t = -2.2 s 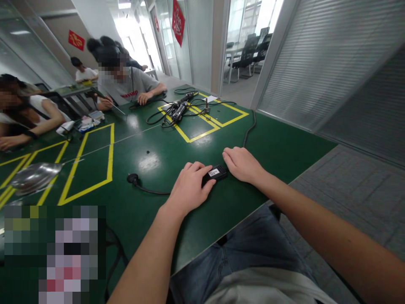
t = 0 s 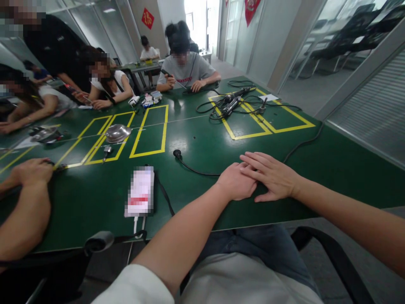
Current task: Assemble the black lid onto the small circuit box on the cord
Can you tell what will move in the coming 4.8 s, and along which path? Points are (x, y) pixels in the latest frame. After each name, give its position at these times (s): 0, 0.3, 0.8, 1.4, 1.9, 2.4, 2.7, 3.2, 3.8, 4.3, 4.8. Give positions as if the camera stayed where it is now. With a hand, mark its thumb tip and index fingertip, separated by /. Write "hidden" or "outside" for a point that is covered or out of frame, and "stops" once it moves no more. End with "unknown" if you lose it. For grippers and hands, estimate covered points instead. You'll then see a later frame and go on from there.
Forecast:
black lid with white label: hidden hidden hidden hidden (219, 159) (219, 159) (219, 159) (224, 161) (245, 175) (246, 173) (247, 171)
small circuit box on black cord: hidden hidden hidden (238, 177) (239, 178) (240, 178) (242, 179) (242, 180) (247, 183) stops
left hand: (259, 183)/(260, 174) (259, 180)/(258, 174) (255, 170)/(246, 164) (230, 159)/(227, 154) (228, 180)/(229, 177) (227, 182)/(228, 181) (226, 182)/(231, 184) (222, 170)/(223, 158) (241, 185)/(247, 173) (243, 182)/(245, 170) (245, 179)/(245, 173)
right hand: (251, 199)/(235, 170) (248, 196)/(235, 166) (246, 190)/(239, 156) (246, 176)/(241, 171) (252, 176)/(247, 176) (255, 177)/(247, 177) (257, 177)/(252, 181) (263, 183)/(255, 168) (258, 188)/(250, 170) stops

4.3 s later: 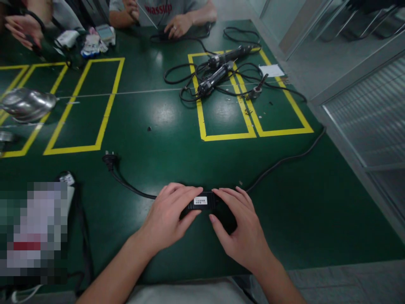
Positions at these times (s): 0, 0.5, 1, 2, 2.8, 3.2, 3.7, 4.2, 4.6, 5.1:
black lid with white label: (201, 200) (203, 200) (191, 180) (190, 179) (192, 179) (201, 187) (207, 202) (205, 201) (204, 201) (190, 181)
small circuit box on black cord: (202, 207) (204, 206) (201, 199) (204, 205) (203, 202) (204, 204) (207, 208) (205, 206) (203, 204) (200, 199)
left hand: (198, 208)/(204, 191) (198, 208)/(202, 199) (183, 190)/(185, 191) (185, 198)/(185, 203) (185, 188)/(189, 178) (193, 196)/(199, 184) (197, 209)/(207, 200) (198, 208)/(206, 198) (195, 207)/(203, 200) (182, 187)/(187, 179)
right hand: (214, 213)/(210, 192) (214, 212)/(210, 192) (217, 202)/(212, 196) (225, 206)/(220, 208) (223, 203)/(217, 205) (226, 204)/(219, 195) (219, 212)/(213, 195) (210, 205)/(210, 192) (211, 204)/(209, 190) (217, 201)/(211, 195)

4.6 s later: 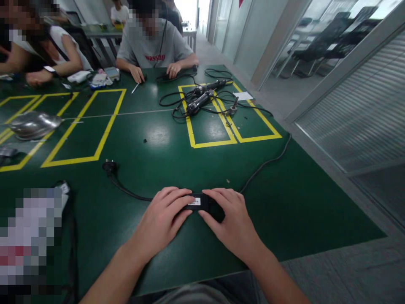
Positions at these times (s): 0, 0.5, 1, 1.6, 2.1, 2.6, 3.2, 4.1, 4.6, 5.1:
black lid with white label: (196, 201) (183, 184) (186, 185) (186, 185) (188, 184) (181, 184) (188, 189) (187, 191) (189, 192) (180, 178)
small circuit box on black cord: (197, 208) (193, 202) (195, 203) (197, 207) (200, 207) (196, 204) (191, 195) (191, 198) (192, 199) (189, 193)
left hand: (188, 208)/(196, 200) (176, 191)/(181, 184) (181, 198)/(177, 203) (183, 204)/(184, 213) (182, 205)/(193, 199) (177, 189)/(179, 184) (182, 196)/(191, 187) (185, 198)/(192, 187) (187, 199)/(195, 186) (177, 185)/(177, 178)
right hand: (204, 207)/(201, 193) (209, 203)/(203, 197) (210, 202)/(208, 204) (213, 203)/(210, 208) (214, 201)/(210, 207) (212, 201)/(206, 204) (205, 190)/(193, 176) (200, 201)/(191, 188) (198, 203)/(191, 187) (204, 196)/(200, 184)

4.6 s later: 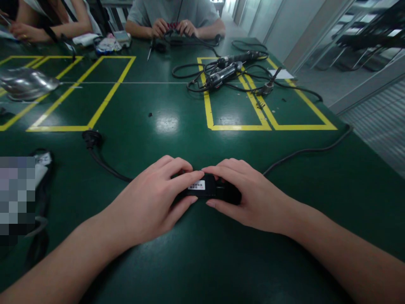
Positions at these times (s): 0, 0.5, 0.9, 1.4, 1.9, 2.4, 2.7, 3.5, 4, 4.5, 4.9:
black lid with white label: (199, 184) (189, 164) (178, 161) (176, 161) (176, 161) (176, 161) (176, 161) (174, 158) (193, 176) (198, 181) (199, 183)
small circuit box on black cord: (201, 193) (197, 186) (198, 186) (200, 186) (200, 185) (200, 185) (200, 185) (199, 184) (202, 190) stops
left hand: (194, 193)/(207, 177) (183, 173)/(184, 164) (173, 174)/(176, 176) (167, 188)/(181, 192) (170, 184)/(182, 188) (170, 183)/(182, 189) (176, 182)/(182, 187) (172, 165)/(180, 154) (188, 185)/(201, 172) (195, 189)/(207, 177) (195, 191)/(207, 180)
right hand: (209, 200)/(201, 178) (217, 192)/(215, 176) (225, 188)/(218, 193) (226, 189)/(218, 193) (229, 188)/(216, 190) (228, 189)/(219, 194) (228, 190)/(220, 193) (221, 194)/(211, 186) (222, 195)/(220, 183) (216, 199)/(206, 175) (215, 196)/(205, 177)

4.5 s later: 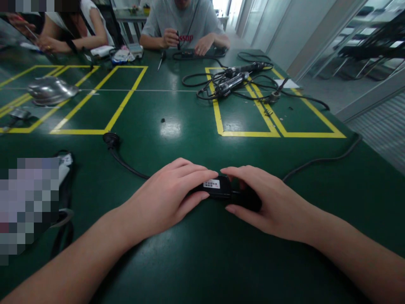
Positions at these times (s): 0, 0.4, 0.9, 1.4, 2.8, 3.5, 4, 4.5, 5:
left hand: (208, 193)/(220, 181) (208, 194)/(220, 184) (205, 195)/(219, 165) (205, 195)/(219, 170) (205, 195)/(216, 171) stops

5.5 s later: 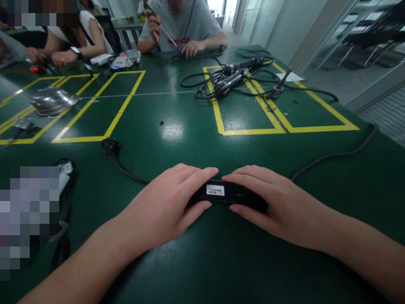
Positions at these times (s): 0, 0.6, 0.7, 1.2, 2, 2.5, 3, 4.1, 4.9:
black lid with white label: (216, 190) (216, 190) (217, 189) (196, 169) (196, 166) (196, 166) (201, 161) (194, 164) (193, 164)
small circuit box on black cord: (217, 199) (217, 200) (218, 198) (213, 193) (215, 191) stops
left hand: (207, 201)/(219, 175) (207, 200)/(219, 175) (207, 199)/(219, 174) (189, 175)/(194, 161) (188, 193)/(191, 198) (190, 187)/(194, 195) (191, 175)/(198, 160) (184, 173)/(184, 169) (190, 191)/(191, 195)
right hand: (232, 203)/(219, 189) (232, 204)/(220, 189) (232, 204)/(220, 185) (238, 193)/(237, 198) (241, 191)/(235, 195) (242, 190)/(240, 198) (241, 191)/(229, 178) (235, 194)/(232, 186) (239, 190)/(232, 192)

